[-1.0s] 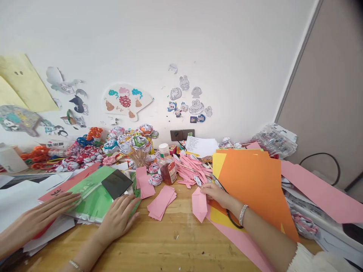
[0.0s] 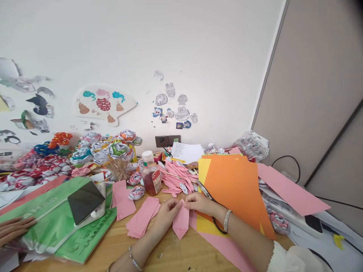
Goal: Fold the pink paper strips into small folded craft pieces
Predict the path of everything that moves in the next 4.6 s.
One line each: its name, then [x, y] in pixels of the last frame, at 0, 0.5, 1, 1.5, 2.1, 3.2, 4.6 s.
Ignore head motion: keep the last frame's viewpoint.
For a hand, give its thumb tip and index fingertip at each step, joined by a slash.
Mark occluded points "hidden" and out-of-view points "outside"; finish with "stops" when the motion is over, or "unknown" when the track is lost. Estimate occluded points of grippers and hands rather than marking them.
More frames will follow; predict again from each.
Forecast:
pink paper strip: [181, 221] [181, 224] [181, 227] [181, 224] [186, 202] [190, 213] [191, 217]
left hand: [184, 201]/[183, 210] [185, 203]/[183, 210] [184, 201]/[181, 209] [184, 202]/[181, 208] [180, 198]/[176, 202] [186, 205]/[185, 209] [191, 210]/[186, 217]
right hand: [183, 205]/[194, 207] [183, 206]/[194, 206] [182, 208]/[193, 208] [184, 208]/[193, 210] [192, 199]/[190, 200] [194, 205]/[189, 204] [194, 211]/[191, 213]

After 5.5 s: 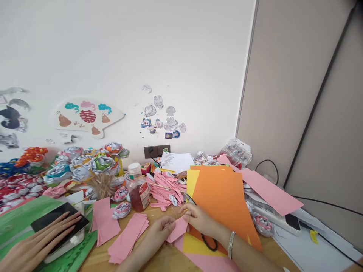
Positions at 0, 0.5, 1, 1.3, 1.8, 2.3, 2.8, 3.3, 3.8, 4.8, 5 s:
pink paper strip: [178, 228] [175, 220] [173, 218] [177, 217] [177, 217] [176, 220] [179, 224] [180, 224] [180, 223] [181, 230] [181, 232]
left hand: [180, 224]/[181, 233] [175, 215]/[178, 217] unknown
right hand: [184, 219]/[179, 216] [178, 228]/[177, 226] [180, 219]/[179, 220] [184, 214]/[181, 212] [182, 216]/[179, 212] [183, 216]/[178, 217] [182, 219]/[180, 224] [182, 218]/[182, 224] [183, 217]/[182, 222] [181, 226]/[179, 227] [181, 227]/[179, 229]

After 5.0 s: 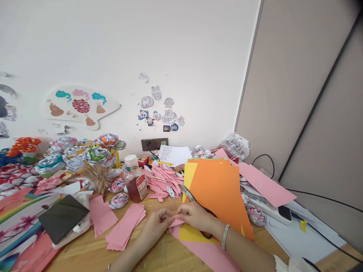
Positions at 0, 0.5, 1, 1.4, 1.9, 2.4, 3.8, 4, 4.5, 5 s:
pink paper strip: [177, 221] [177, 219] [176, 216] [177, 216] [176, 214] [175, 214] [174, 204] [175, 212] [175, 219] [176, 217]
left hand: [177, 215]/[174, 222] [176, 215]/[174, 220] [173, 212]/[173, 215] [173, 213]/[174, 212] [173, 212]/[173, 214] [175, 213]/[174, 211] [167, 202]/[163, 207] [176, 213]/[172, 221] [177, 214]/[180, 224] [176, 214]/[180, 220]
right hand: [177, 217]/[176, 219] [179, 215]/[176, 216] [182, 211]/[177, 214] [180, 211]/[176, 213] [178, 213]/[175, 214] [176, 216]/[176, 214] [182, 203]/[183, 207] [178, 209]/[178, 210] [177, 211]/[184, 219] [177, 208]/[183, 219]

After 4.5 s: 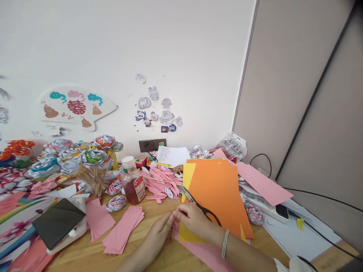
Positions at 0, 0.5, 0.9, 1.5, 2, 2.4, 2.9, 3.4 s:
pink paper strip: [174, 221] [174, 219] [176, 218] [175, 220] [175, 219] [176, 220] [175, 217] [176, 209]
left hand: [175, 216]/[178, 226] [175, 216]/[179, 222] [177, 216]/[178, 226] [177, 215]/[173, 228] [175, 217]/[174, 228] [178, 216]/[176, 229] [177, 215]/[177, 231] [172, 211]/[174, 215]
right hand: [176, 213]/[183, 221] [176, 210]/[181, 220] [177, 212]/[181, 222] [176, 214]/[181, 222] [175, 214]/[182, 222] [177, 211]/[184, 221] [178, 210]/[187, 218] [183, 200]/[188, 210]

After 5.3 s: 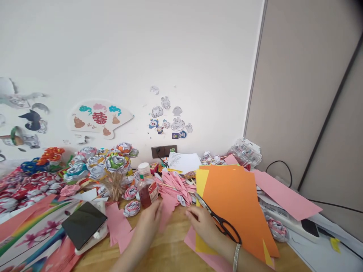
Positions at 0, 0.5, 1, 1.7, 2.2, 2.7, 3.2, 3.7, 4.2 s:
pink paper strip: [166, 211] [180, 230] [184, 215] [185, 230] [186, 230] [186, 228] [187, 227] [187, 221] [186, 212]
left hand: [168, 205]/[168, 209] [184, 219]/[185, 220] [182, 225]/[182, 225] [193, 221]/[191, 236] [192, 222]/[192, 241] [190, 221]/[190, 236] [194, 229]/[192, 239] [193, 231]/[188, 238] [189, 224]/[186, 232]

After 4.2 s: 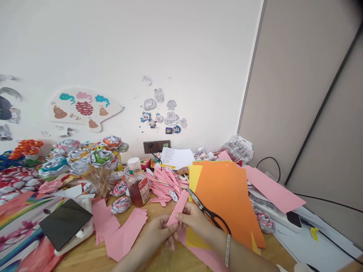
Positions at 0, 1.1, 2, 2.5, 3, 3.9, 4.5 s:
left hand: [180, 221]/[177, 229] [178, 214]/[174, 229] [176, 215]/[175, 226] [175, 218]/[171, 233] [177, 214]/[176, 226] [185, 222]/[181, 233] [186, 224]/[181, 233]

